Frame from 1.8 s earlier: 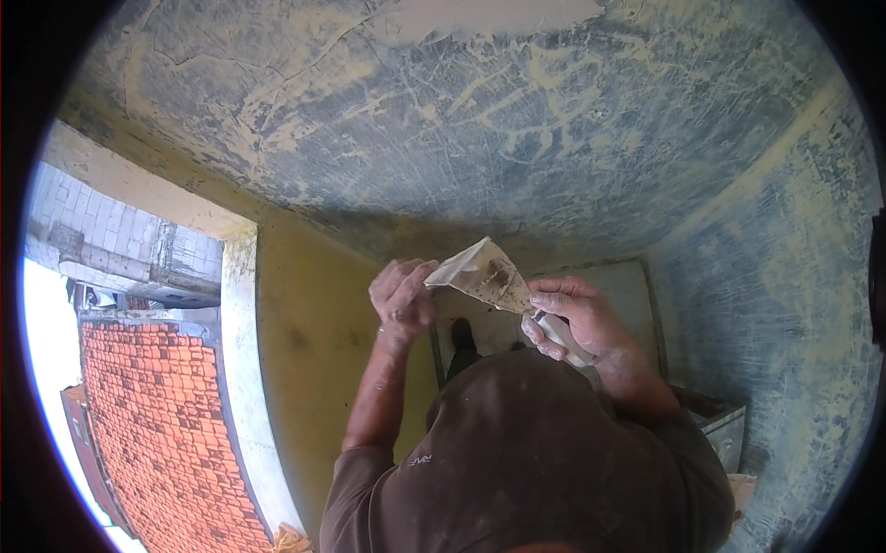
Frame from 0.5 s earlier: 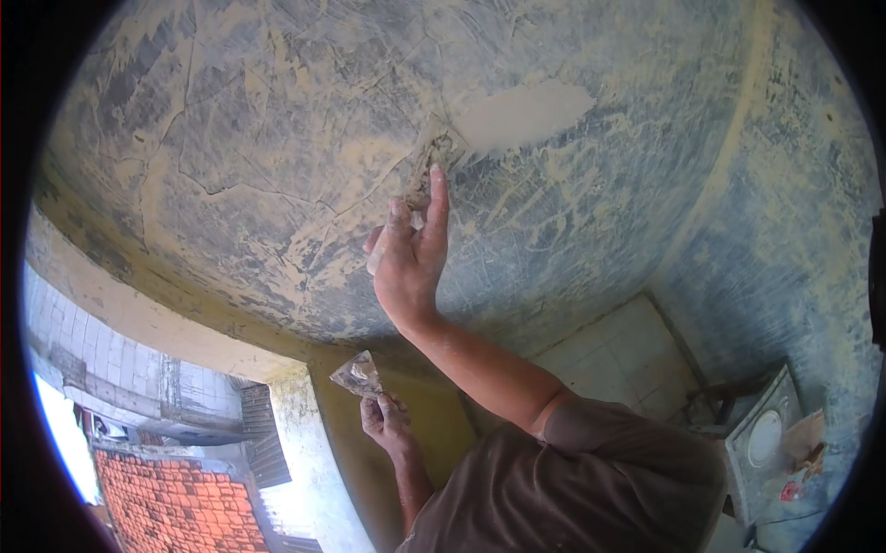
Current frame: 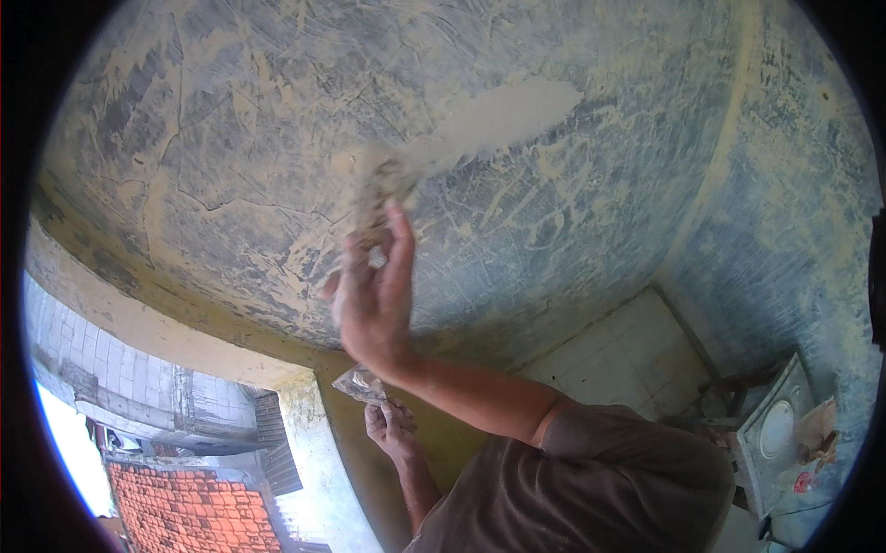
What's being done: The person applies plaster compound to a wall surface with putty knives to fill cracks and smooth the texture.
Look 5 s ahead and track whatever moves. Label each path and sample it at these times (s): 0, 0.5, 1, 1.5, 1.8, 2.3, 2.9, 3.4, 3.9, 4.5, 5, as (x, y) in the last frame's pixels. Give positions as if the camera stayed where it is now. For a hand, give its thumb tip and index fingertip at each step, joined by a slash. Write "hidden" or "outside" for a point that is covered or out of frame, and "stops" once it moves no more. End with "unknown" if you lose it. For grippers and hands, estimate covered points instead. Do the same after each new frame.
wide putty knife with white handle: (377, 210) (407, 184) (437, 172) (417, 203) (423, 214) (448, 176) (436, 172) (447, 167) (423, 203) (401, 231) (394, 200)
right hand: (351, 248)/(379, 205) (388, 218)/(418, 179) (413, 199)/(445, 166) (394, 243)/(418, 205) (416, 246)/(440, 208) (461, 219)/(451, 182) (432, 214)/(442, 171) (432, 192)/(468, 159) (404, 228)/(434, 195) (376, 258)/(402, 230) (379, 216)/(416, 192)

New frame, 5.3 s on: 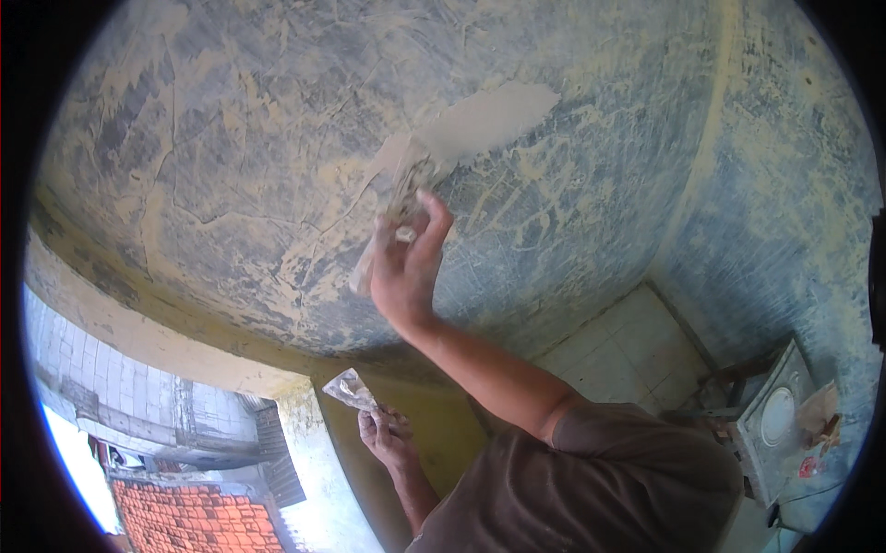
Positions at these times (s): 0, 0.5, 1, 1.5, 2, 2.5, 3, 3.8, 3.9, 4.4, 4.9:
wide putty knife with white handle: (403, 202) (425, 288) (496, 327) (540, 335) (557, 373) (593, 332) (551, 313) (581, 352) (580, 356) (583, 366) (619, 310)
putty knife with dark handle: (361, 400) (374, 394) (450, 356) (448, 352) (508, 367) (483, 360) (529, 341) (530, 343) (539, 353) (519, 376) (499, 349)
left hand: (378, 410)/(376, 406) (383, 405)/(388, 405) (455, 369)/(463, 369) (456, 367)/(464, 371) (490, 363)/(495, 353) (494, 376)/(496, 371) (538, 354)/(543, 351) (548, 354)/(541, 336) (548, 358)/(543, 340) (483, 388)/(513, 362) (506, 369)/(512, 365)
right hand: (382, 222)/(417, 194) (428, 291)/(428, 275) (502, 348)/(493, 316) (546, 350)/(532, 337) (560, 363)/(545, 375) (605, 329)/(593, 345) (571, 321)/(549, 309) (595, 347)/(573, 356) (595, 353)/(576, 363) (596, 359)/(582, 374) (632, 309)/(608, 309)

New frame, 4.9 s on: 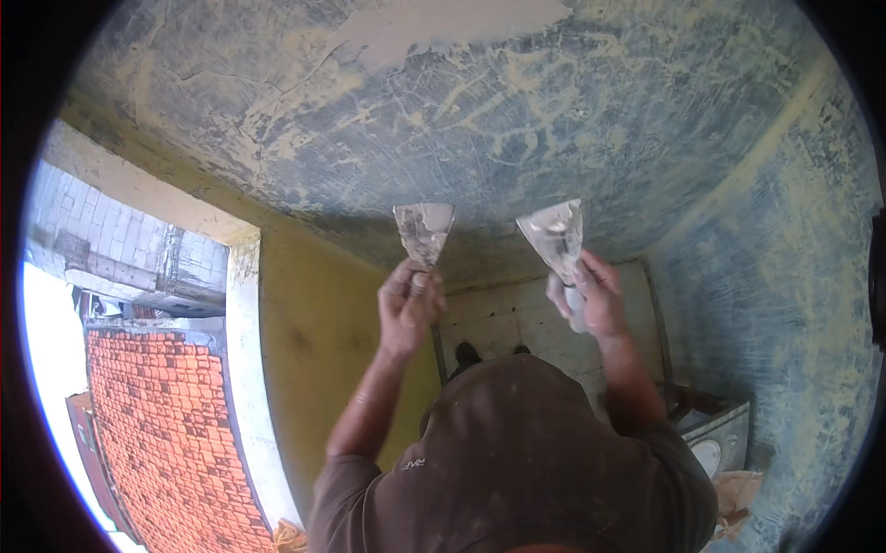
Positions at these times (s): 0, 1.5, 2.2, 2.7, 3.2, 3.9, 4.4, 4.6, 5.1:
wide putty knife with white handle: (562, 257) (526, 316) (524, 245) (355, 100) (339, 79) (321, 93) (344, 79) (307, 127) (299, 127)
putty knife with dark handle: (424, 249) (452, 298) (409, 275) (324, 248) (311, 266) (310, 283) stops
left hand: (423, 271)/(433, 269) (420, 295)/(450, 282) (412, 290)/(423, 292) (332, 261)/(340, 260) (317, 282)/(323, 278) (318, 301)/(319, 293) stops
right hand: (576, 264)/(551, 251) (542, 311)/(514, 318) (533, 252)/(517, 236) (334, 111)/(380, 85) (306, 99)/(343, 80) (296, 120)/(329, 95) (320, 104)/(354, 84) (291, 158)/(315, 131) (286, 153)/(311, 127)

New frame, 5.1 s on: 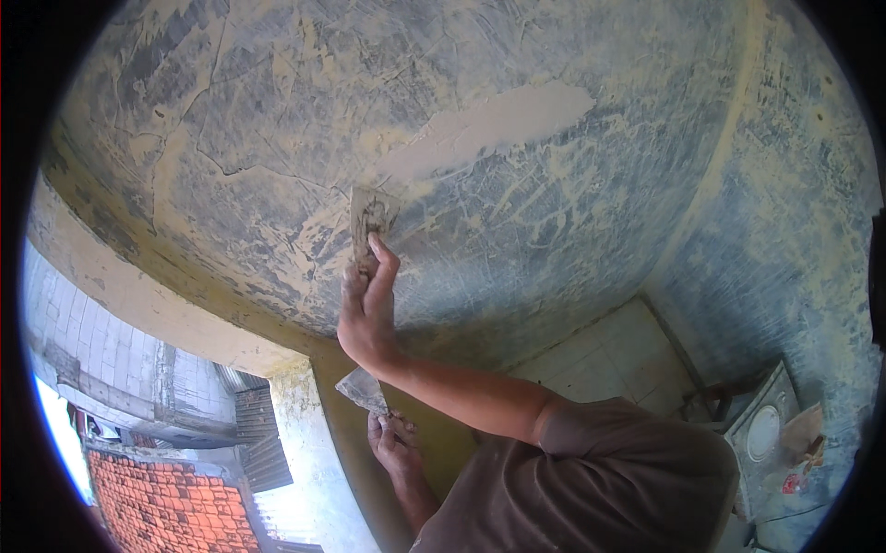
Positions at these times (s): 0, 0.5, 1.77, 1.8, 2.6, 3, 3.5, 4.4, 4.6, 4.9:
wide putty knife with white handle: (367, 238) (375, 234) (377, 246) (372, 255) (407, 212) (381, 227) (449, 181) (369, 265) (407, 316) (479, 323)
putty knife with dark handle: (372, 401) (375, 401) (376, 408) (375, 410) (372, 408) (373, 405) (369, 406) (371, 406) (374, 407) (434, 368)
left hand: (386, 418)/(385, 408) (387, 417)/(388, 407) (388, 426)/(387, 416) (388, 426)/(387, 417) (384, 423)/(382, 414) (385, 421)/(383, 410) (380, 424)/(380, 413) (384, 423)/(383, 413) (385, 420)/(387, 411) (438, 378)/(447, 380)
right hand: (359, 265)/(378, 237) (360, 268)/(384, 236) (370, 273)/(387, 240) (363, 289)/(377, 257) (392, 242)/(412, 213) (367, 247)/(388, 221) (436, 202)/(466, 180) (362, 289)/(381, 267) (403, 334)/(406, 315) (485, 342)/(476, 311)

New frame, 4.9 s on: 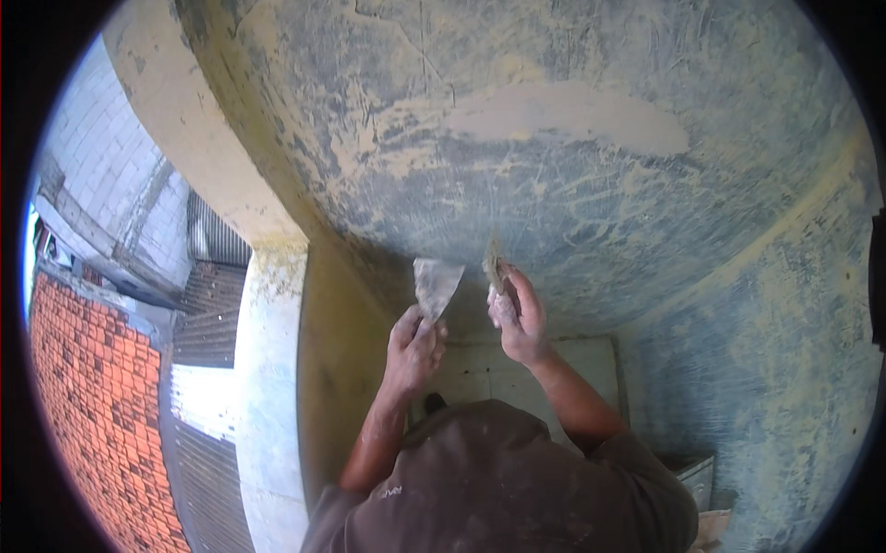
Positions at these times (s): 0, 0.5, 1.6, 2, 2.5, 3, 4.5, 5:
wide putty knife with white handle: (498, 281) (551, 337) (620, 356) (559, 269) (456, 138) (433, 168) (452, 161) (426, 197)
putty knife with dark handle: (431, 306) (507, 313) (453, 339) (392, 338) (336, 343) (331, 345) (336, 374) (334, 371)
left hand: (431, 317)/(438, 323) (504, 331)/(510, 333) (438, 356)/(453, 342) (396, 344)/(406, 349) (335, 356)/(349, 359) (334, 358)/(346, 357) (337, 388)/(348, 384) (336, 387)/(342, 377)
right hand: (495, 301)/(502, 267) (551, 355)/(553, 336) (634, 354)/(616, 357) (558, 280)/(553, 253) (416, 155)/(465, 141) (398, 187)/(442, 168) (414, 177)/(443, 167) (396, 212)/(404, 213)

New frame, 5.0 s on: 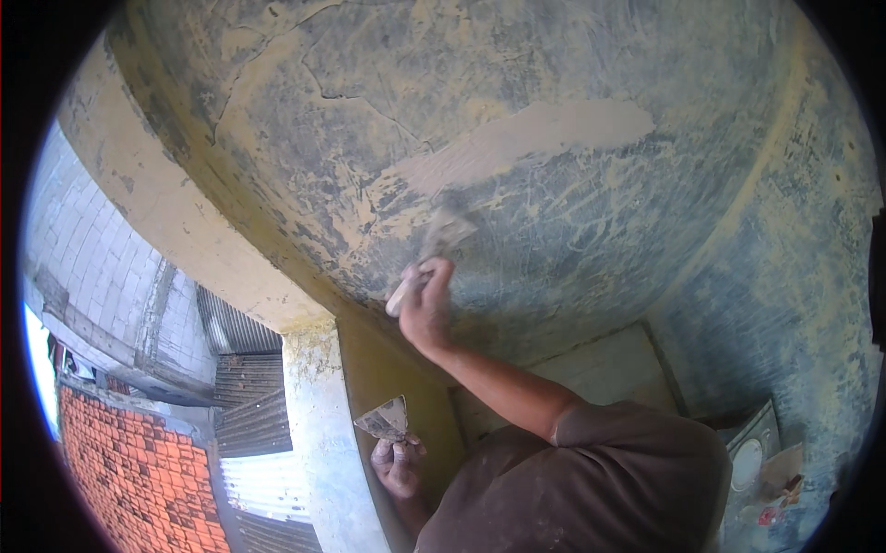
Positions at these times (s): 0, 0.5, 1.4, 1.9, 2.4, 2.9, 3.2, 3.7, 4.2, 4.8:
wide putty knife with white handle: (433, 249) (383, 254) (429, 196) (487, 332) (587, 335) (638, 341) (646, 351) (634, 310) (571, 246) (428, 134)
putty knife with dark handle: (390, 430) (389, 427) (393, 427) (426, 381) (536, 326) (602, 314) (606, 347) (492, 382) (447, 375) (423, 341)
left hand: (396, 444)/(398, 433) (395, 441)/(402, 433) (396, 441)/(404, 435) (426, 392)/(436, 392) (538, 345)/(544, 348) (609, 326)/(606, 311) (590, 353)/(608, 334) (499, 393)/(505, 392) (452, 384)/(462, 386) (423, 352)/(435, 356)
right hand: (410, 270)/(417, 269) (374, 269)/(382, 269) (407, 220)/(417, 224) (500, 336)/(489, 330) (592, 345)/(587, 332) (647, 337)/(634, 344) (649, 344)/(638, 355) (642, 305)/(623, 311) (573, 271)/(566, 236) (461, 163)/(428, 123)

